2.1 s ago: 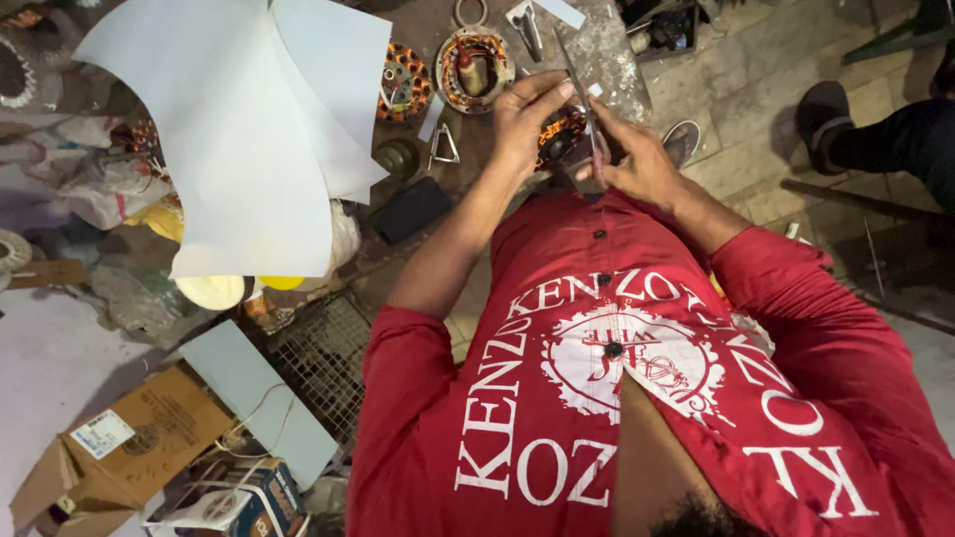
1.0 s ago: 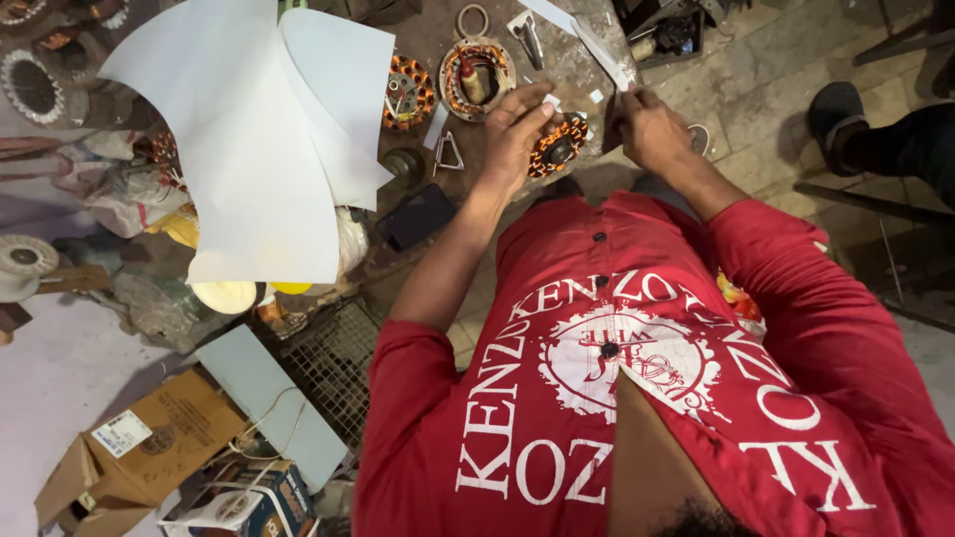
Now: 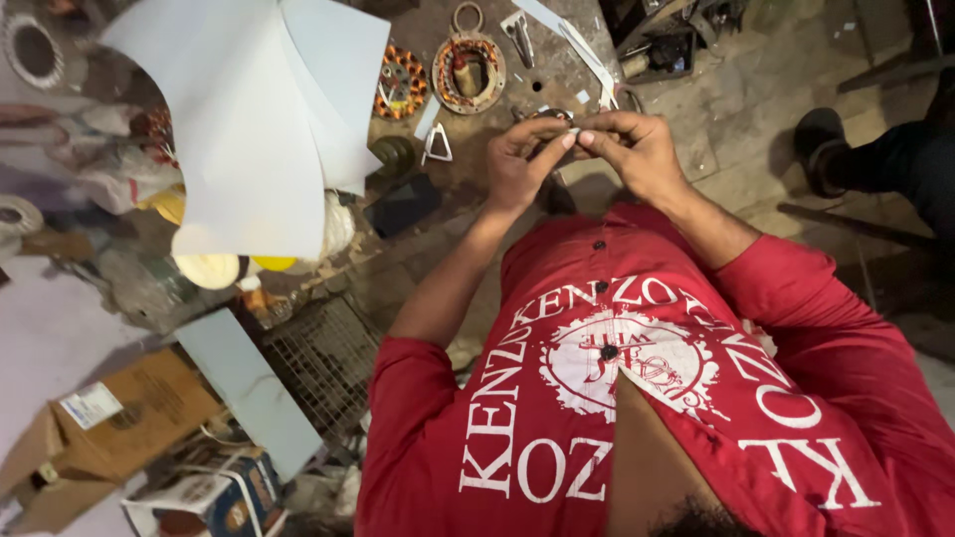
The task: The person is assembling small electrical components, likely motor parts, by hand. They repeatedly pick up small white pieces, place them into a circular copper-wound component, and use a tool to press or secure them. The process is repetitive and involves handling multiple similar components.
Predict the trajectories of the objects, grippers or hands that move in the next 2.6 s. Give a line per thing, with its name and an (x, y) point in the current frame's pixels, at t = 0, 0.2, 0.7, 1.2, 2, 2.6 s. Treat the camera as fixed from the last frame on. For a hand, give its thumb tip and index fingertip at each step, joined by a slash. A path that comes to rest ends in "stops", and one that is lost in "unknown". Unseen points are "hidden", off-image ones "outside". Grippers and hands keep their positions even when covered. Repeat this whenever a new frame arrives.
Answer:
copper-wound stator with steel shaft: (549, 125) (549, 125) (549, 125) (549, 125) (521, 102) (517, 98)
small white insulation piece: (575, 134) (571, 140) (559, 147) (556, 143) (566, 130) hidden
left hand: (564, 139)/(563, 123) (560, 143)/(558, 129) (551, 155)/(534, 127) (554, 151)/(532, 120) (558, 155)/(551, 139) (563, 148)/(555, 138)
right hand: (587, 135)/(578, 124) (583, 139)/(574, 129) (565, 144)/(561, 139) (566, 146)/(558, 137) (579, 140)/(574, 132) (575, 132)/(568, 130)

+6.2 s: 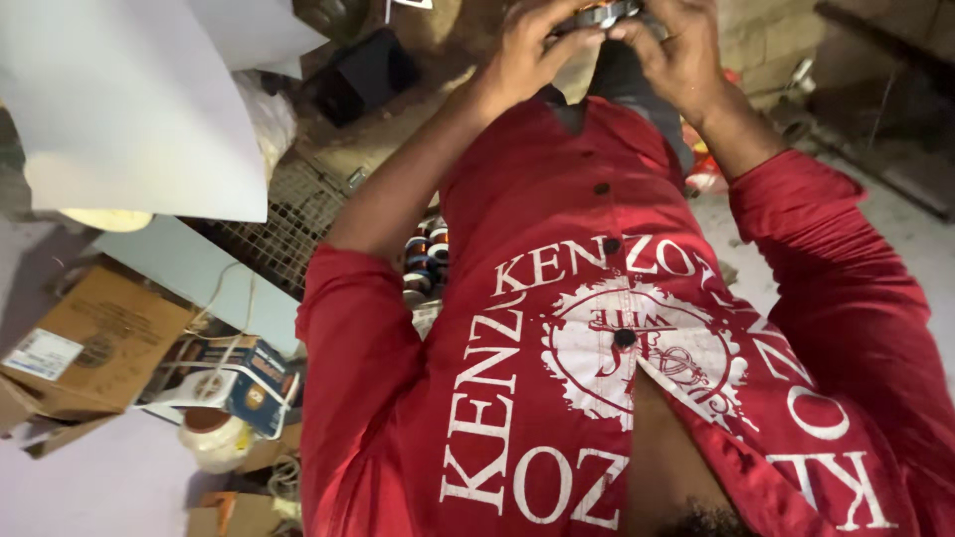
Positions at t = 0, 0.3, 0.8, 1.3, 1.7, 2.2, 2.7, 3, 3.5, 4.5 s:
copper-wound stator with steel shaft: (597, 16) (597, 24) outside outside (587, 2) outside (532, 111) (490, 208) (527, 212) (551, 228)
left hand: (590, 37)/(584, 5) (595, 42)/outside (575, 16)/outside outside outside (618, 79)/outside (525, 145)/(504, 107) (515, 221)/(471, 176) (544, 239)/(525, 196) (536, 252)/(543, 227)

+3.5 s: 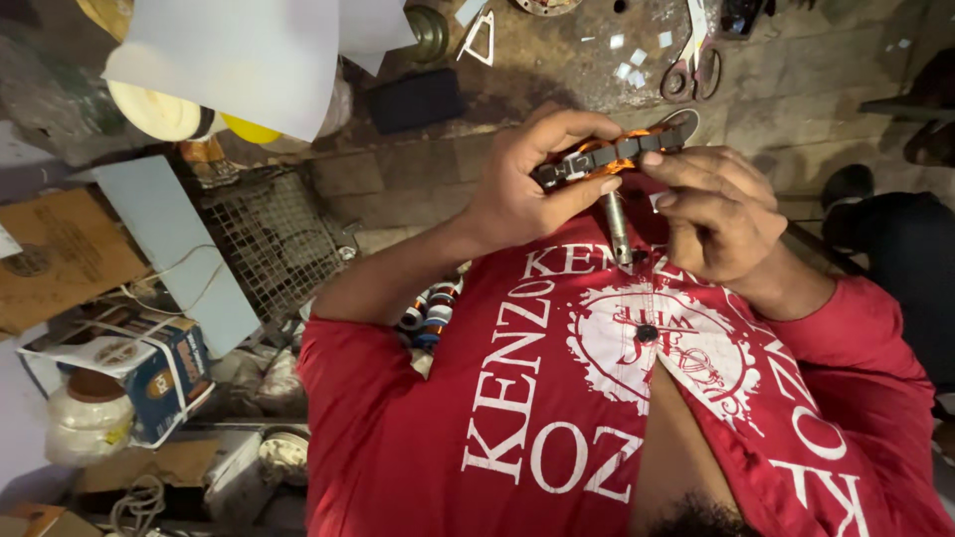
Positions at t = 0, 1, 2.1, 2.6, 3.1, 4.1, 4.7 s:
copper-wound stator with steel shaft: (609, 154) (633, 161) (651, 169) (647, 169) (648, 165) (651, 160) (655, 156)
small white insulation piece: hidden hidden (682, 202) (662, 189) (664, 179) (668, 176) (671, 182)
left hand: (613, 186)/(617, 132) (612, 183)/(643, 134) (634, 196)/(672, 147) (635, 193)/(666, 144) (641, 192)/(654, 147) (643, 187)/(657, 147) (647, 189)/(663, 146)
right hand: (667, 187)/(679, 197) (647, 218)/(655, 222) (690, 225)/(692, 204) (674, 202)/(679, 190) (671, 203)/(672, 181) (658, 200)/(668, 176) (684, 198)/(695, 188)

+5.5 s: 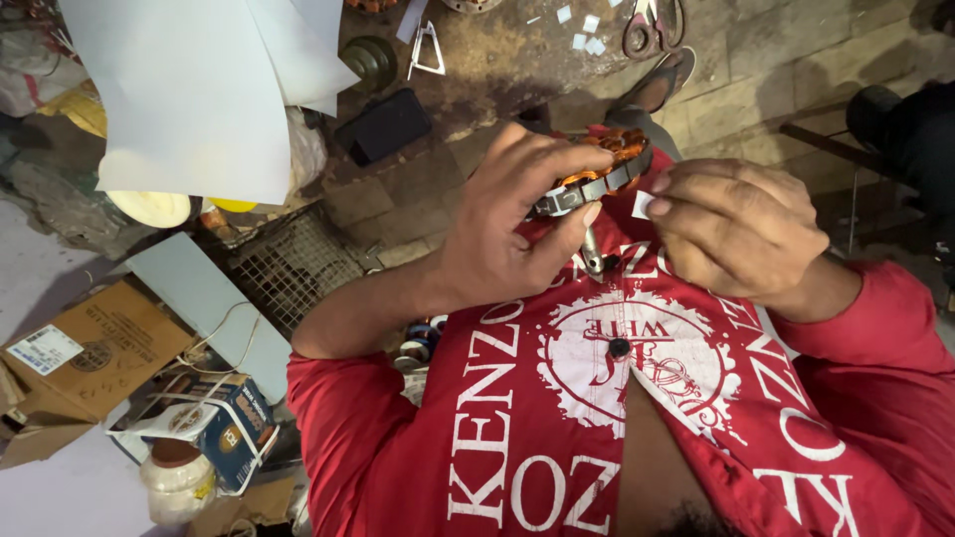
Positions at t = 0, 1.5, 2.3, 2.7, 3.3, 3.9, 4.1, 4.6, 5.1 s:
copper-wound stator with steel shaft: (594, 179) (593, 184) (598, 183) (591, 184) (578, 189) (603, 210) (604, 213) (599, 209) (599, 205)
small white insulation piece: (643, 204) (613, 199) (613, 200) (614, 200) (606, 192) (633, 248) (634, 254) (627, 238) (620, 236)
left hand: (588, 214)/(600, 153) (592, 209)/(602, 166) (595, 217)/(609, 158) (572, 219)/(592, 154) (581, 211)/(598, 160) (619, 271)/(614, 199) (621, 271)/(607, 213) (618, 263)/(601, 216) (609, 255)/(592, 228)
right hand: (663, 203)/(654, 197) (627, 221)/(624, 207) (627, 221)/(619, 202) (614, 220)/(593, 213) (628, 218)/(598, 198) (643, 259)/(653, 181) (639, 269)/(652, 196) (630, 250)/(645, 184) (626, 243)/(640, 184)

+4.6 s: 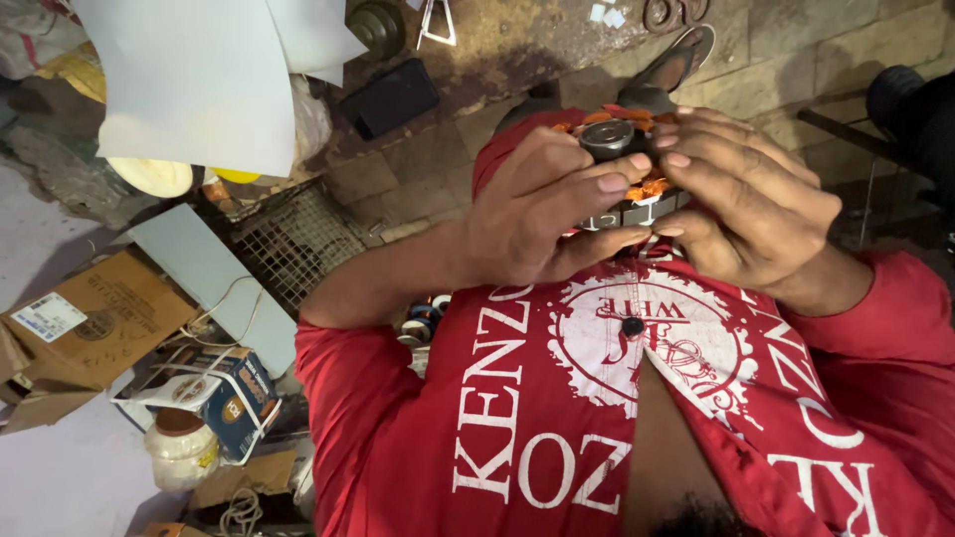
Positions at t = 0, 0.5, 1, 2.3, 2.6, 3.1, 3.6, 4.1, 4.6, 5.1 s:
copper-wound stator with steel shaft: (619, 179) (620, 175) (625, 166) (604, 157) (577, 166) (551, 126) (568, 100) (634, 134) (668, 170) (665, 162)
small white insulation piece: outside outside outside outside outside outside outside (701, 169) (728, 208) (714, 197)
left hand: (635, 237)/(624, 184) (627, 229)/(613, 197) (621, 207)/(629, 138) (604, 183)/(617, 135) (588, 180)/(591, 134) (542, 122)/(529, 87) (574, 96)/(563, 64) (635, 161)/(659, 101) (659, 193)/(703, 144) (670, 200)/(701, 132)
right hand: (650, 223)/(669, 154) (647, 216)/(664, 154) (623, 207)/(654, 135) (632, 162)/(625, 165) (603, 183)/(582, 172) (701, 9)/outside (624, 6)/outside (717, 172)/(715, 165) (736, 216)/(722, 198) (708, 197)/(711, 183)

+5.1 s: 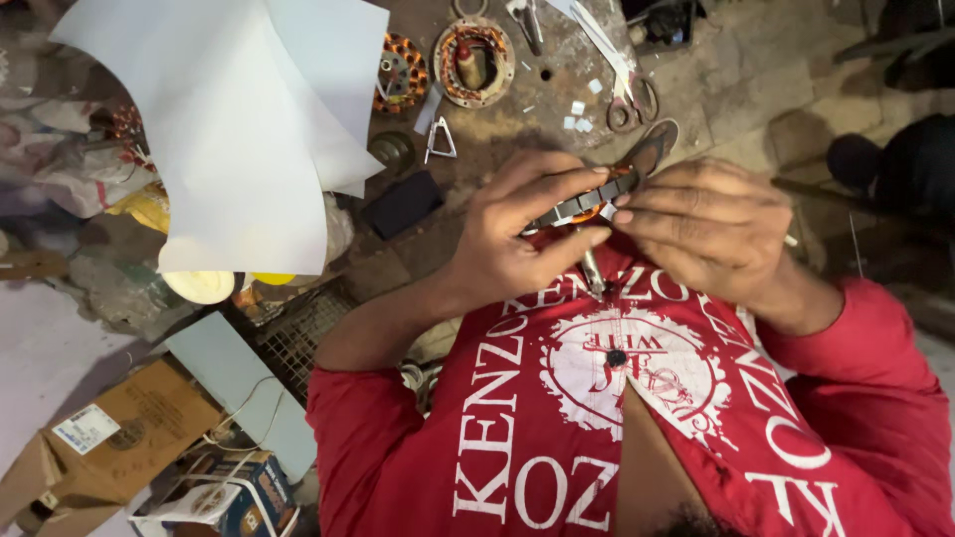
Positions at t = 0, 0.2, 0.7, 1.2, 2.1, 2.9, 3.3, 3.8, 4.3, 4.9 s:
copper-wound stator with steel shaft: (582, 198) (578, 191) (583, 198) (582, 199) (556, 217) (566, 210) (571, 212) (558, 226) (530, 171) (473, 169)
small white insulation piece: (609, 212) (611, 195) (602, 208) (603, 205) (576, 225) (591, 234) (598, 239) (572, 248) hidden hidden
left hand: (595, 228)/(599, 172) (585, 214)/(585, 170) (581, 219)/(585, 183) (584, 219)/(588, 181) (556, 244)/(561, 176) (558, 247)/(553, 179) (585, 259)/(545, 201) (577, 268)/(520, 217) (545, 180)/(537, 136) (471, 146)/(463, 104)
right hand: (629, 225)/(624, 211) (634, 208)/(632, 192) (622, 228)/(619, 210) (620, 229)/(620, 209) (604, 276)/(580, 241) (588, 252)/(594, 216) (600, 246)/(614, 192) (582, 251)/(596, 201) (567, 207)/(565, 178) (469, 141)/(467, 119)

